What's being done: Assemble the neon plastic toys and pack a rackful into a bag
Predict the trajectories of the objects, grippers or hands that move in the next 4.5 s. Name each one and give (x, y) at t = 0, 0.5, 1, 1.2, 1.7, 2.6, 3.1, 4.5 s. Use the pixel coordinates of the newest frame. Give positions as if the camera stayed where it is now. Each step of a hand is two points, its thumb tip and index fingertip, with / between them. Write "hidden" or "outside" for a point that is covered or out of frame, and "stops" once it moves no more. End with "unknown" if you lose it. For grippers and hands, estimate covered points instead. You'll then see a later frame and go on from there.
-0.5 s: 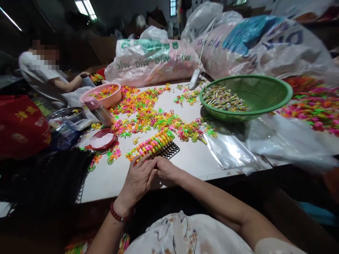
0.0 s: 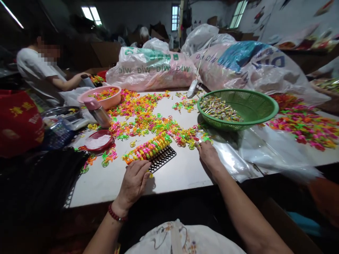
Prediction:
yellow, green and pink plastic toy: (197, 140) (163, 163) (153, 167) (153, 168) (153, 170) (153, 170) hidden hidden
orange and green plastic toy: hidden hidden hidden hidden hidden (171, 155) (156, 166) (156, 169)
left hand: (148, 172)/(153, 164) (147, 171)/(150, 158) (152, 174)/(152, 158) (154, 174)/(155, 159) (154, 173)/(155, 157) (154, 174)/(156, 160) (153, 173)/(154, 154) (155, 174)/(159, 161)
right hand: (199, 146)/(200, 147) (158, 167)/(159, 167) (148, 172)/(149, 172) (149, 175)/(148, 170) (169, 157)/(167, 158) (165, 159)/(165, 159) (155, 171)/(155, 173) (168, 164)/(168, 164)

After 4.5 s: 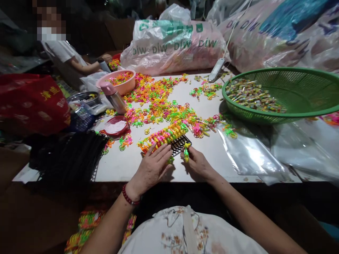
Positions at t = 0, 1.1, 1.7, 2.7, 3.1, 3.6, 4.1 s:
green and yellow plastic toy: (186, 152) (176, 150) (173, 155) hidden hidden hidden hidden
pink plastic toy: hidden hidden hidden (189, 146) (177, 150) (177, 154) (173, 150)
left hand: (170, 165)/(174, 153) (173, 158)/(176, 142) (174, 160)/(174, 144) (167, 159)/(177, 149) (168, 158)/(175, 147) (174, 161)/(180, 147) (173, 156)/(175, 142)
right hand: (183, 155)/(183, 156) (172, 153)/(169, 152) (170, 155)/(165, 154) (185, 149)/(185, 150) (172, 153)/(172, 153) (174, 155)/(172, 157) (172, 152)/(170, 155)

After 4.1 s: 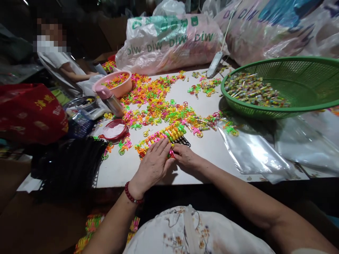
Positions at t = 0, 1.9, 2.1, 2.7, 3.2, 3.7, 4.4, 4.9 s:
black plastic rack of neon toys: (163, 145) (162, 146) (160, 146) (156, 146) (156, 145) (155, 147) (154, 152) (153, 150)
yellow and pink plastic toy: hidden (204, 127) (206, 124) (177, 148) (172, 151) (172, 156) hidden hidden
pink and green plastic toy: hidden hidden hidden hidden hidden hidden (185, 148) (173, 154)
left hand: (172, 159)/(173, 144) (176, 166)/(182, 150) (175, 164)/(178, 147) (173, 165)/(174, 141) (174, 164)/(174, 140) (175, 165)/(175, 142) (171, 176)/(172, 152) (171, 175)/(169, 147)
right hand: (171, 154)/(169, 157) (202, 133)/(198, 132) (203, 129)/(202, 131) (176, 150)/(175, 152) (172, 152)/(170, 155) (175, 143)/(172, 144) (177, 153)/(178, 153) (170, 157)/(170, 160)

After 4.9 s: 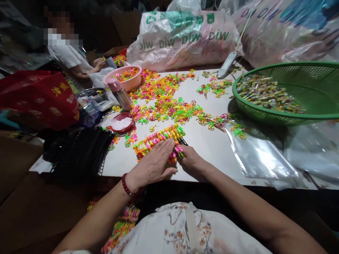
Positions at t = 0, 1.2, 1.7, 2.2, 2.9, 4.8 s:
orange and yellow plastic toy: hidden (202, 120) (194, 131) (193, 144) (178, 154) hidden
right hand: (176, 154)/(175, 157) (202, 126)/(202, 131) (194, 140)/(193, 135) (186, 149)/(188, 149) (176, 155)/(173, 154) (178, 151)/(178, 150)

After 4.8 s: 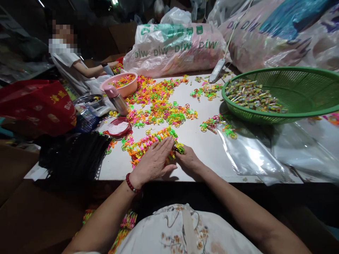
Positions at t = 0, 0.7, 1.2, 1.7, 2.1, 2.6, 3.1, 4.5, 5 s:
yellow and lime plastic toy: (179, 147) (176, 154) hidden hidden hidden hidden hidden hidden hidden
green and yellow plastic toy: hidden hidden (206, 125) (206, 128) (187, 142) (175, 148) (175, 150) hidden hidden
green plastic toy with dark red wheels: (214, 121) (214, 121) (214, 121) (214, 121) (214, 121) (214, 121) (214, 121) (177, 140) (174, 144)
left hand: (176, 167)/(175, 141) (176, 166)/(178, 144) (176, 165)/(179, 146) (180, 162)/(180, 146) (171, 155)/(178, 143) (169, 154)/(177, 139) (172, 156)/(178, 142) (173, 152)/(176, 138) (175, 154)/(176, 137)

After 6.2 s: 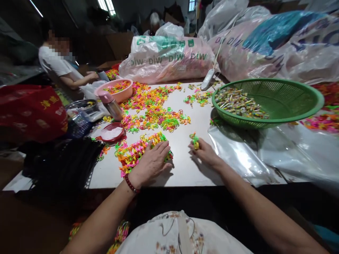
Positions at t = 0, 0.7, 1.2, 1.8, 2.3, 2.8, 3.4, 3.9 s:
green, orange and yellow plastic toy: (196, 142) (174, 149) (174, 152) (172, 152) hidden hidden hidden hidden
left hand: (170, 163)/(172, 148) (171, 164)/(172, 143) (173, 161)/(174, 141) (177, 164)/(175, 141) (112, 162)/(107, 153) (120, 164)/(120, 153) (126, 158)/(126, 151) (149, 153)/(149, 157)

